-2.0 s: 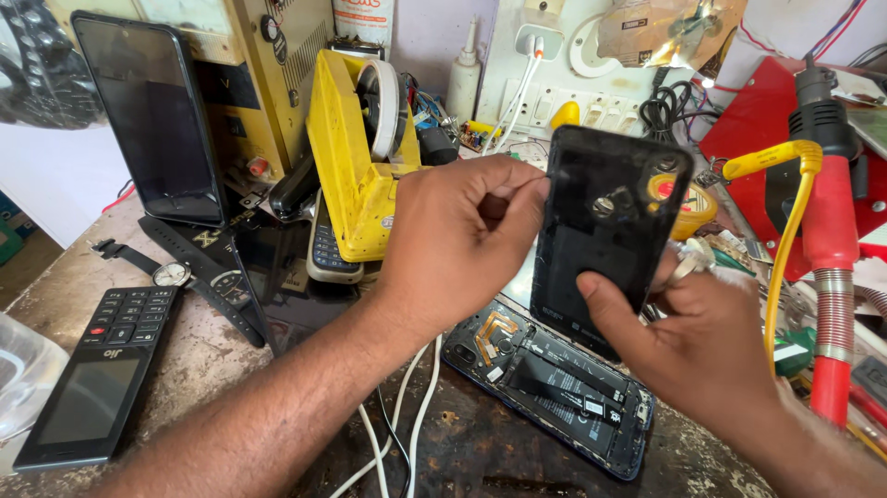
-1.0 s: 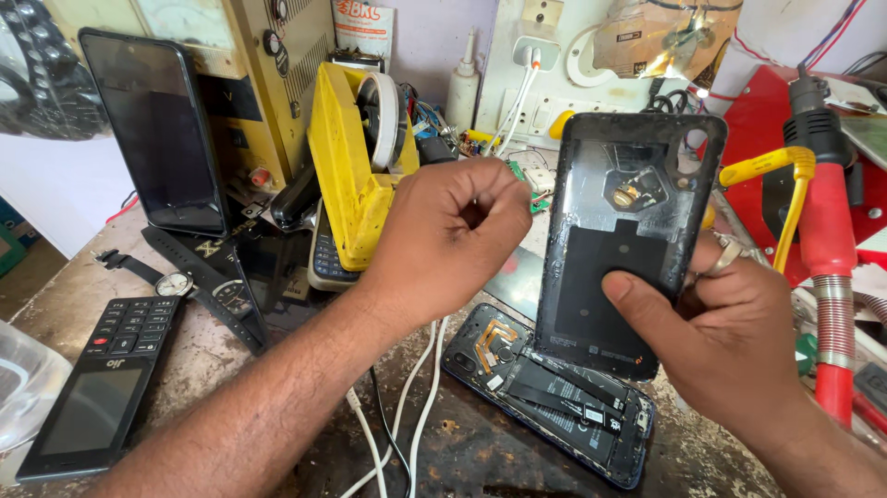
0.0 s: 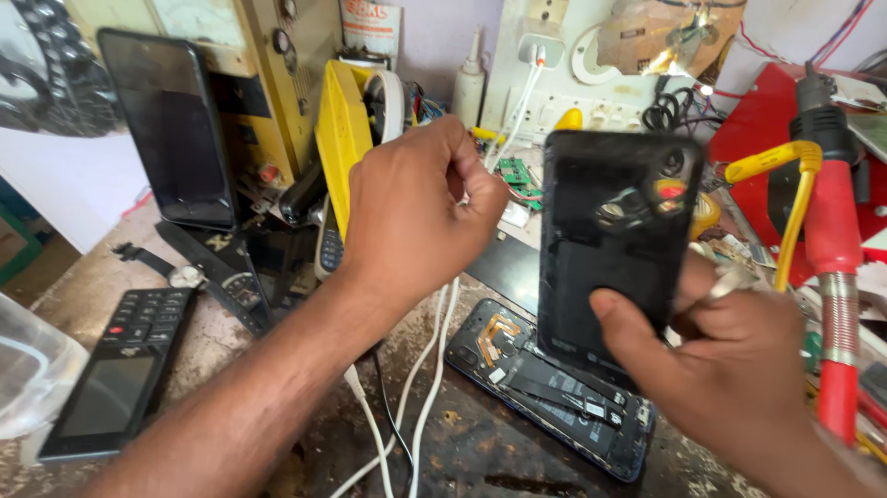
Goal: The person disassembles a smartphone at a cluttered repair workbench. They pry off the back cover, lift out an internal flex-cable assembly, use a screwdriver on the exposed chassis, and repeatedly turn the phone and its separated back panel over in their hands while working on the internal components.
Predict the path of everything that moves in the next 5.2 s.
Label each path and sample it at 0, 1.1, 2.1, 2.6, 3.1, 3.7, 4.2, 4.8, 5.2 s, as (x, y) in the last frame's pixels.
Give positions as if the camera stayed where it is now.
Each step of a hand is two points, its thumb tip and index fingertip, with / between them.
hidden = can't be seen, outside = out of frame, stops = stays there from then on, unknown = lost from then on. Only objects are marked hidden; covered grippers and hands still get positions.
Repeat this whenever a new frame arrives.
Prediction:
black phone back cover: (614, 252) (578, 248) (602, 243) (605, 239) (573, 244) (610, 237) (589, 245) (574, 245) (612, 221)
left hand: (495, 166)/(474, 174) (521, 219)/(507, 229) (492, 183)/(466, 212) (529, 195)/(539, 197) (522, 212)/(502, 225) (530, 180)/(522, 206) (525, 214)/(519, 224) (518, 207)/(504, 194) (479, 182)/(465, 195)
right hand: (605, 310)/(614, 284) (572, 313)/(577, 293) (604, 293)/(598, 254) (596, 298)/(590, 262) (568, 314)/(582, 271) (609, 288)/(610, 269) (581, 301)/(583, 269) (587, 298)/(584, 251) (626, 264)/(625, 234)

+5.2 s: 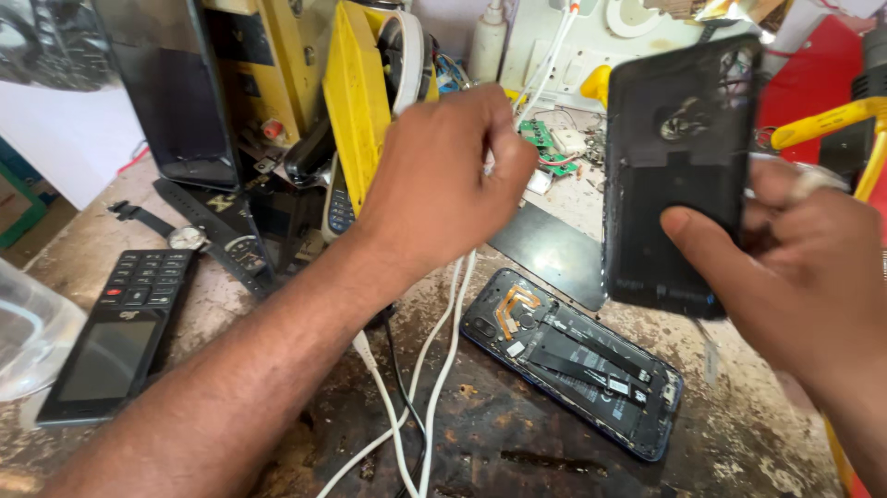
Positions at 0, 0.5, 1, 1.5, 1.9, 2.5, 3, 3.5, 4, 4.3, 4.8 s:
black phone back cover: (679, 177) (638, 209) (628, 235) (615, 249) (694, 296) stops
opened blue smartphone with exposed battery: (571, 362) (571, 362) (571, 362) (571, 362) (571, 362) (571, 362) (571, 362) (571, 362) (578, 359) (578, 278) (581, 215)
left hand: (514, 134)/(496, 150) (483, 282)/(485, 280) (478, 283)/(482, 275) (522, 259)/(498, 256) (497, 287)/(507, 290) (497, 294)/(507, 291) (476, 227)/(505, 187) (498, 223)/(501, 221) (509, 286)/(486, 291) (557, 150)/(524, 200) (607, 227)/(618, 226)
right hand: (673, 232)/(672, 198) (652, 233)/(637, 208) (629, 243)/(635, 187) (639, 250)/(644, 212) (580, 313)/(576, 293) (547, 347)/(563, 337) (566, 317)/(523, 305) (646, 269)/(670, 261) (631, 464)/(659, 342) (622, 394)/(675, 298) (680, 226)/(674, 199)

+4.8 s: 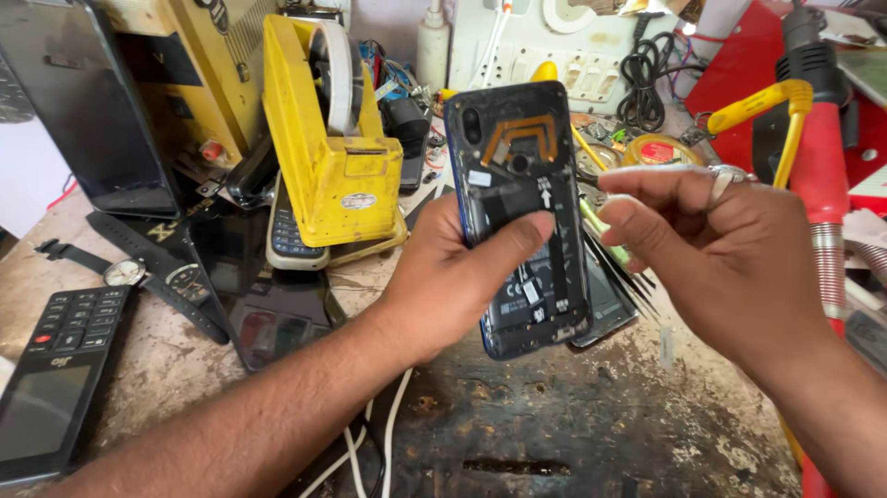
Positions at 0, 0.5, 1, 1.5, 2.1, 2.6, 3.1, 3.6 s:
opened blue smartphone with exposed battery: (517, 219) (556, 214) (569, 241) (524, 218) (514, 205) (538, 199) (551, 213) (539, 215)
left hand: (538, 230)/(550, 227) (565, 256)/(558, 250) (574, 279)/(559, 279) (532, 241)/(551, 226) (525, 219)/(542, 204) (552, 241)/(558, 236) (560, 249)/(549, 246) (551, 247)/(568, 236)
right hand: (607, 223)/(603, 196) (619, 219)/(607, 210) (694, 167)/(688, 182) (632, 216)/(620, 203) (610, 256)/(595, 234) (616, 238)/(603, 225) (609, 251)/(601, 238) (584, 265)/(573, 249)

